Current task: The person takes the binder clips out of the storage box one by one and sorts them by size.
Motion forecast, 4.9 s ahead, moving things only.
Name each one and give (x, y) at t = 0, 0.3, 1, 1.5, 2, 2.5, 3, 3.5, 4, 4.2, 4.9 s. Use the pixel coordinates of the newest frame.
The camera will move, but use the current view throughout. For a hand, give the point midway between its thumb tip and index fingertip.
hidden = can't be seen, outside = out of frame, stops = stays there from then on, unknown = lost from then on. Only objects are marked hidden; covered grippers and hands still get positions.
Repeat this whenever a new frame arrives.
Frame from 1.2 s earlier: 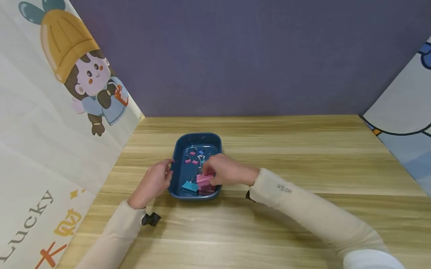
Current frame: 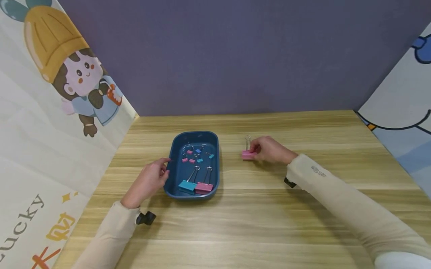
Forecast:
large pink binder clip: (204, 187) (204, 187) (204, 187) (204, 187) (204, 187) (204, 187) (201, 187) (200, 187) (199, 182) (198, 176) (231, 151)
right hand: (254, 157) (253, 155) (250, 149) (228, 147) (204, 166) (199, 182) (205, 187) (204, 187) (203, 184) (202, 179) (237, 154)

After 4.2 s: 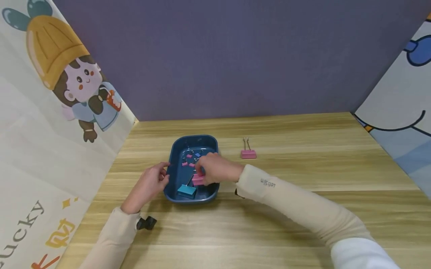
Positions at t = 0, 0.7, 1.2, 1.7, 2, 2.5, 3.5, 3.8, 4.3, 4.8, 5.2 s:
large pink binder clip: (199, 179) (230, 154) (257, 150) (268, 152) (265, 153) (261, 154) stops
right hand: (203, 182) (237, 156) (262, 154) (272, 154) (269, 155) (263, 151) (209, 168) (198, 178) (185, 192) (185, 195) (188, 189)

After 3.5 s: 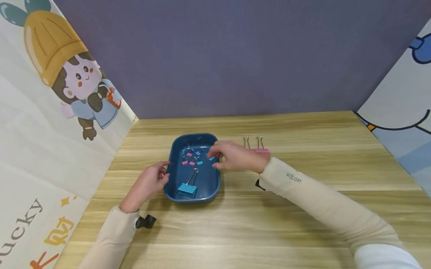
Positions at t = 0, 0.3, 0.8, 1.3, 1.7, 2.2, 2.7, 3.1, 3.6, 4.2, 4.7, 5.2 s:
large teal binder clip: (187, 188) (187, 188) (186, 187) (185, 188) (188, 181) (200, 164) (240, 148) (268, 143) (280, 151) stops
right hand: (212, 165) (201, 175) (188, 190) (188, 193) (191, 186) (204, 167) (242, 152) (270, 147) (284, 152) (280, 152) (265, 143) (242, 141)

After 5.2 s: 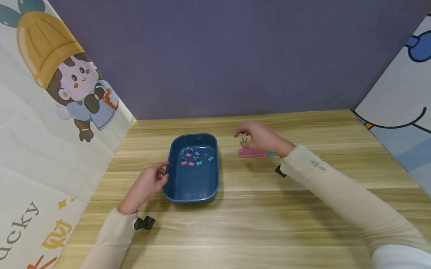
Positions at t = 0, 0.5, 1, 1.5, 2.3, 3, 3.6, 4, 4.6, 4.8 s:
small teal binder clip: (199, 163) (199, 163) (199, 163) (199, 163) (197, 162) (206, 154) (227, 152) (233, 160) (236, 172) (236, 172)
right hand: (240, 141) (215, 152) (200, 161) (200, 164) (200, 165) (208, 155) (231, 153) (236, 163) (240, 173) (240, 174)

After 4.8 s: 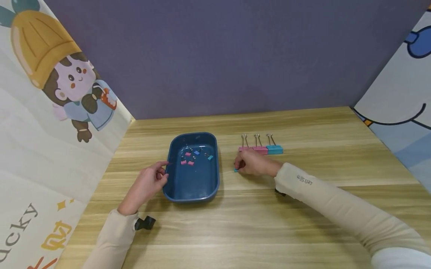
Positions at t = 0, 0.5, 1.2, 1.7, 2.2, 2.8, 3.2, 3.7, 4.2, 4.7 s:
right hand: (240, 173) (240, 167) (235, 164) (225, 163) (210, 160) (194, 159) (190, 161) (190, 168) (191, 169) (194, 171)

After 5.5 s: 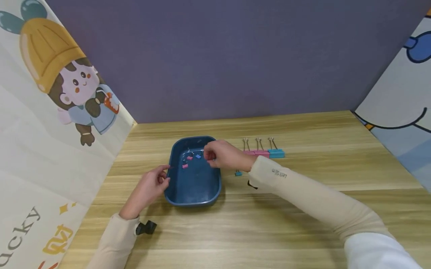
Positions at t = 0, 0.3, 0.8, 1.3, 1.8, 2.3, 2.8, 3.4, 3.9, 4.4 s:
small pink binder clip: (209, 161) (221, 162) (237, 167) (245, 172) (245, 173) (246, 173) (246, 173) (246, 173) hidden hidden
right hand: (208, 163) (221, 162) (238, 170) (247, 175) (247, 175) (241, 164) (232, 161) (206, 163) (190, 163) (185, 167)

